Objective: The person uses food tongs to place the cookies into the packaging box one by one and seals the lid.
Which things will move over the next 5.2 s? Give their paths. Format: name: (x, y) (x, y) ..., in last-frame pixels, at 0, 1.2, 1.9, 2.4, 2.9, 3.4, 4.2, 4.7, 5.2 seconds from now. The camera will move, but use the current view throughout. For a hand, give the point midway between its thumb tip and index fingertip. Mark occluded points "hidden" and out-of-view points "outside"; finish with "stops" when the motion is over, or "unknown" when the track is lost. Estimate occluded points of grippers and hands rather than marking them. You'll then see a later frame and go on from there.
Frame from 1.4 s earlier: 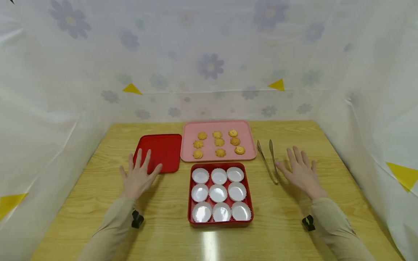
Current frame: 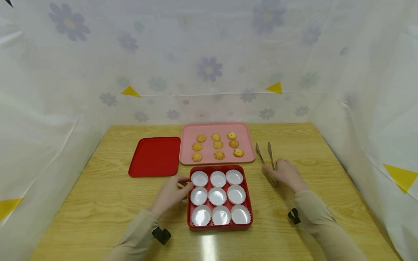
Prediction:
metal food tongs: (268, 164) (268, 163) (273, 159) (271, 158) (263, 158) (258, 159) (254, 158) stops
right hand: (272, 171) (270, 170) (276, 166) (273, 164) (264, 164) (260, 165) (255, 162) stops

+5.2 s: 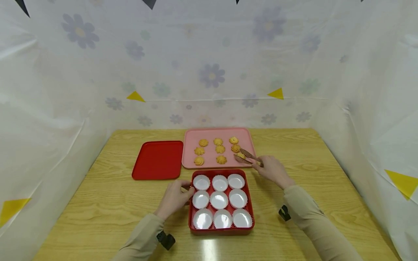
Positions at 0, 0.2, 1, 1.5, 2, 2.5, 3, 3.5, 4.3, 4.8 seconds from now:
metal food tongs: (255, 162) (256, 161) (242, 163) (226, 175) (221, 179) (219, 180) (223, 181) (228, 178) (241, 161) (247, 157)
round golden butter cookie: (240, 155) (241, 154) (223, 157) (207, 174) (204, 179) (202, 183) stops
right hand: (257, 166) (257, 164) (243, 170) (232, 183) (226, 185) (226, 186) (228, 187) (232, 182) (244, 169) (252, 165)

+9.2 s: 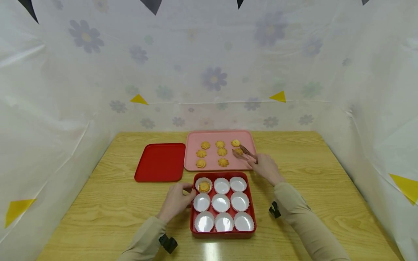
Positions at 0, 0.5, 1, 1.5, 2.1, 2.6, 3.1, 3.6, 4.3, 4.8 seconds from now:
metal food tongs: (250, 157) (250, 156) (252, 155) (250, 161) (244, 176) (241, 181) (240, 182) (239, 182) (241, 175) (249, 163)
darker swirled butter cookie: (238, 152) (239, 151) (239, 149) (233, 155) (225, 175) (223, 183) (222, 184) (222, 189) stops
right hand: (253, 164) (253, 160) (257, 159) (257, 169) (249, 181) (246, 187) (247, 190) (247, 190) (247, 180) (253, 169)

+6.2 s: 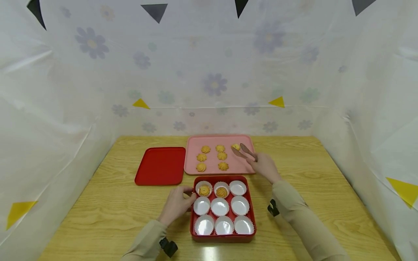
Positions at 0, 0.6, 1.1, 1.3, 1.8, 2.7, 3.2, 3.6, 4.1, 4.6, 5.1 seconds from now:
metal food tongs: (249, 155) (248, 153) (245, 152) (244, 151) (244, 151) (247, 151) (251, 154) (252, 156) (254, 160) (255, 164) (257, 174)
pale ring butter cookie: (236, 146) (236, 146) (236, 147) (236, 147) (236, 146) (238, 145) (240, 147) (240, 150) (240, 153) (239, 158) (238, 172)
right hand: (252, 163) (249, 158) (247, 157) (247, 157) (247, 157) (250, 157) (254, 162) (254, 162) (257, 164) (259, 170) (262, 178)

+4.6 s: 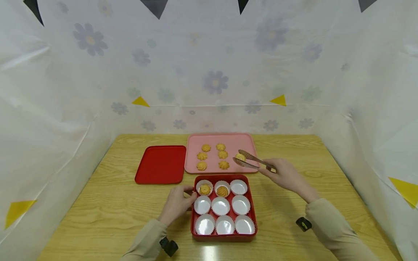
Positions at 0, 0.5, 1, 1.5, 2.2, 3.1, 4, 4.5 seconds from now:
metal food tongs: (256, 163) (259, 173) (256, 180) (253, 183) (252, 183) stops
pale ring butter cookie: (240, 157) (240, 171) (239, 180) (238, 184) (238, 185) (238, 184) (238, 188) (237, 190)
right hand: (261, 169) (264, 177) (263, 185) (261, 188) (260, 188) (255, 185) stops

